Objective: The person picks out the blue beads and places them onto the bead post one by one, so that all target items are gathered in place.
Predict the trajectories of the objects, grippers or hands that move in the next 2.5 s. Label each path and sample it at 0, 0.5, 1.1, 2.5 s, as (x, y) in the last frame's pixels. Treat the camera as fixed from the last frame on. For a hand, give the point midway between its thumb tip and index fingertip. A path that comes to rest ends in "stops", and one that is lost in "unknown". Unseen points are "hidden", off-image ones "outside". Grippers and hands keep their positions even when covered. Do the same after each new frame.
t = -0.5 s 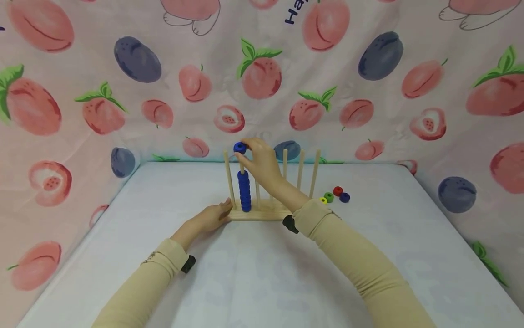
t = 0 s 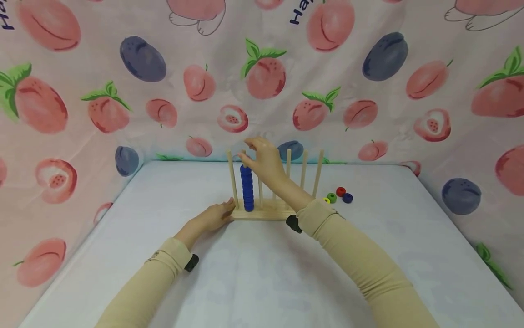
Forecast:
right hand: (242, 148) (243, 148) (246, 146) (276, 173)

